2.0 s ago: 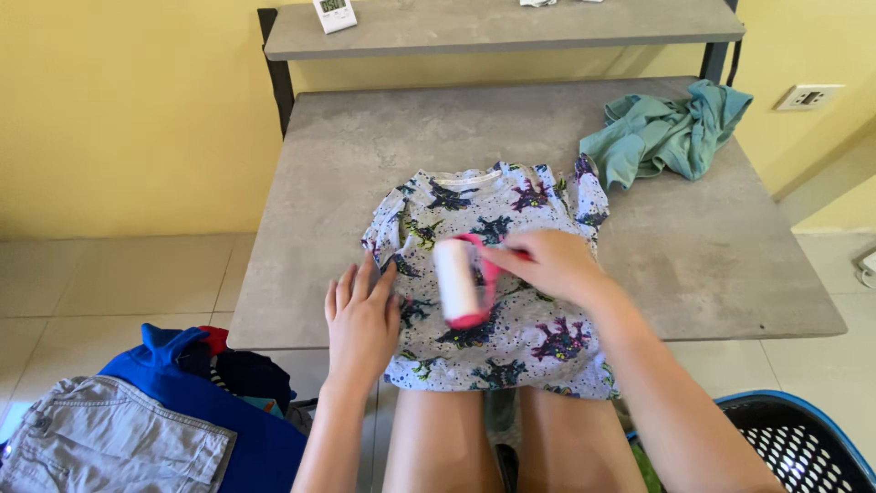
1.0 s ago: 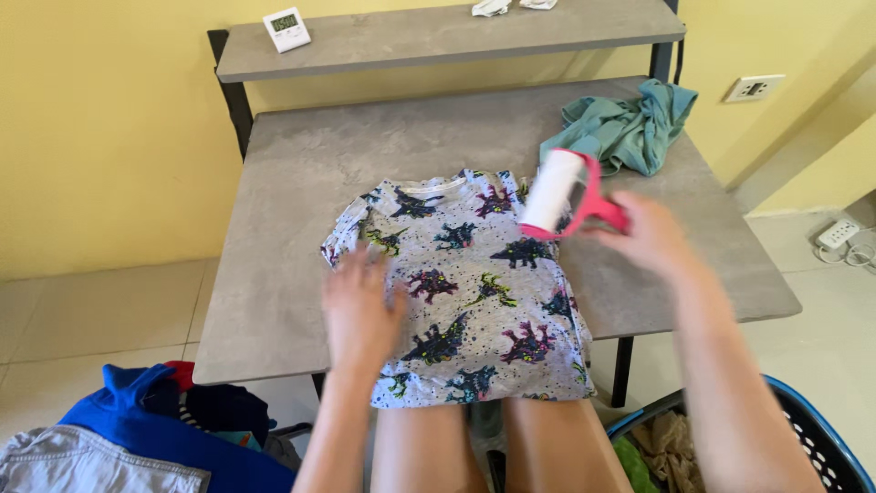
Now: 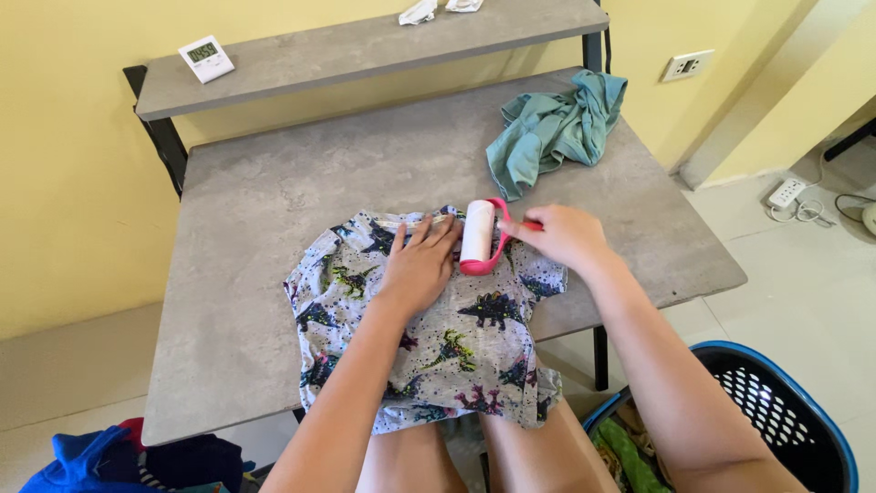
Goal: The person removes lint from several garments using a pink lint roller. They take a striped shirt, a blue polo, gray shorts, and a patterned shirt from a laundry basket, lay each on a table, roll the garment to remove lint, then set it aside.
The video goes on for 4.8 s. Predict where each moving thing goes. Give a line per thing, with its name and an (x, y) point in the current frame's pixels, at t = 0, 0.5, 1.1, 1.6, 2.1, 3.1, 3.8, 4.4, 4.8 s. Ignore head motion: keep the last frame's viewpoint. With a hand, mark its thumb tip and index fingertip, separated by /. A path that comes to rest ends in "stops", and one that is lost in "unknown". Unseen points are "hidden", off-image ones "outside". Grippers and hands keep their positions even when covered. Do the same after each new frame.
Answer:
pink lint roller: (491, 236) (611, 256) (378, 224) (371, 231) (291, 298) (241, 305) (273, 208) (595, 229) (621, 259)
gray dinosaur-print T-shirt: (435, 320) (435, 320) (426, 329) (422, 332) (420, 331) (420, 331) (420, 331) (406, 326) (416, 334)
left hand: (448, 259)/(457, 222) (449, 258)/(449, 220) (307, 268)/(289, 265) (252, 296)/(221, 288) (438, 342)/(414, 279) (439, 350)/(416, 280) (434, 357)/(413, 290) (320, 255)/(310, 228) (315, 262)/(304, 252)
right hand: (503, 229)/(538, 242) (626, 248)/(659, 256) (418, 236)/(426, 236) (423, 231)/(435, 213) (370, 275)/(363, 263) (332, 277)/(320, 261) (377, 222)/(378, 199) (594, 246)/(639, 221) (477, 240)/(482, 223)

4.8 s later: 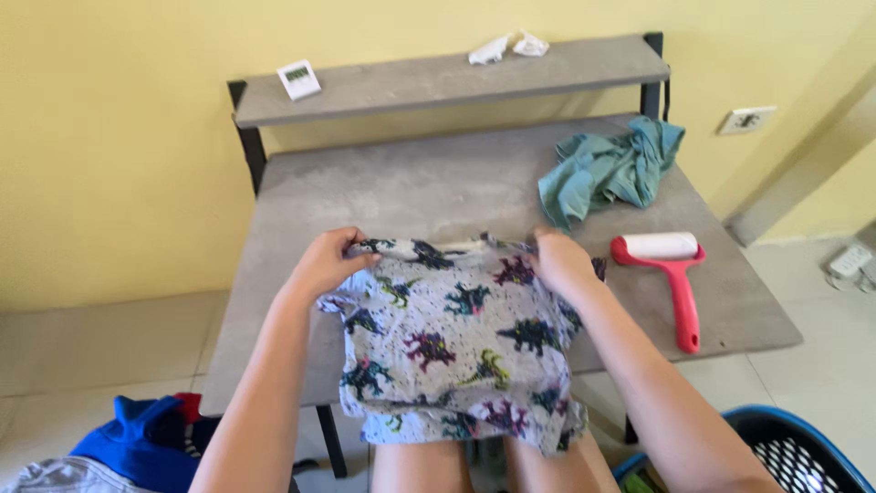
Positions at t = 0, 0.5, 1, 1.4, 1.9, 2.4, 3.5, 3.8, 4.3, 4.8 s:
pink lint roller: (667, 267) (667, 267) (667, 267) (667, 267) (667, 267) (602, 247) (561, 303) (430, 336) (580, 329) (562, 291)
gray dinosaur-print T-shirt: (460, 337) (444, 169) (463, 277) (464, 290) (467, 279) (465, 274) (465, 274) (465, 274) (465, 274) (453, 278)
left hand: (378, 260)/(367, 250) outside (337, 342)/(352, 320) (408, 312)/(403, 276) (449, 310)/(426, 258) (497, 356)/(458, 284) (414, 323)/(415, 290) (382, 340)/(388, 296) (382, 336)/(386, 301) (338, 320)/(313, 318)
right hand: (524, 257)/(530, 241) (620, 26)/outside (592, 331)/(580, 311) (545, 289)/(540, 274) (640, 313)/(639, 302) (640, 251)/(652, 231) (584, 284)/(590, 297) (433, 317)/(457, 320) (595, 311)/(622, 316) (606, 289)/(596, 292)

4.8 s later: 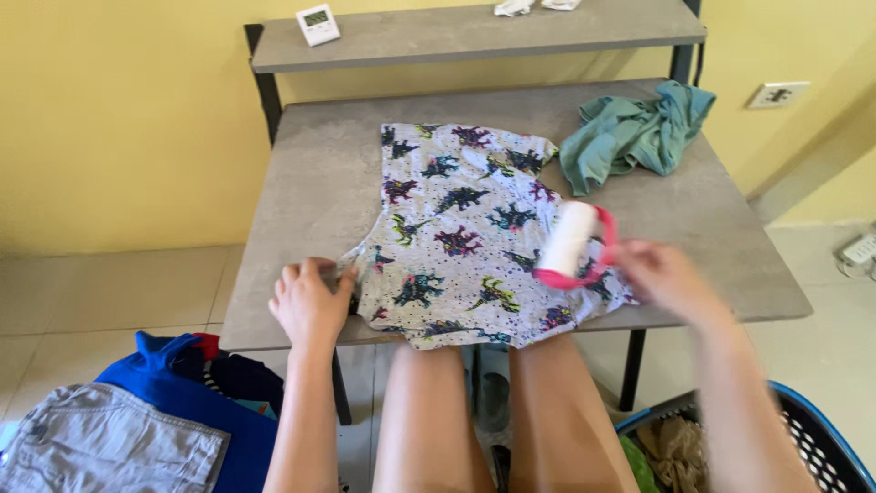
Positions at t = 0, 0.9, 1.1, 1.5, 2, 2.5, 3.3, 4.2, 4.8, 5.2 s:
pink lint roller: (580, 249) (412, 248) (394, 275) (324, 272) (456, 206) (514, 239) (526, 255) (399, 222) (572, 198) (421, 179)
gray dinosaur-print T-shirt: (468, 238) (461, 224) (461, 224) (461, 224) (457, 245) (462, 256) stops
left hand: (352, 275)/(327, 271) (505, 333)/(479, 272) (513, 341)/(483, 289) (509, 350)/(495, 282) (426, 300)/(406, 269) (390, 310)/(385, 293) (367, 304)/(363, 266) (372, 248)/(371, 217) (368, 248)/(367, 218) (373, 204)/(373, 175)
right hand: (621, 258)/(610, 261) (448, 258)/(434, 231) (417, 279)/(407, 264) (352, 275)/(338, 258) (486, 235)/(495, 217) (543, 267)/(550, 247) (543, 250)/(562, 251) (409, 213)/(439, 216) (584, 184)/(610, 190) (430, 166)/(455, 179)

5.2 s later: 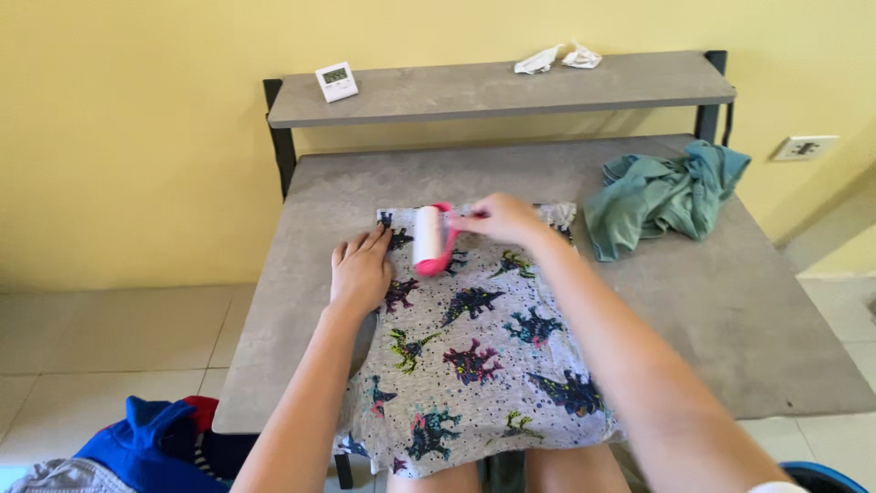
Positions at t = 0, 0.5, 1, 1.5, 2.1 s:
pink lint roller: (438, 237) (498, 234) (518, 201) (448, 215) (584, 171)
left hand: (386, 261)/(386, 230) (385, 259)/(383, 227) (382, 248)/(378, 220) (381, 244)/(375, 213) (387, 239)/(373, 217)
right hand: (449, 225)/(474, 235) (511, 223)/(531, 220) (539, 189)/(558, 201) (458, 203)/(486, 212) (600, 191)/(617, 194)

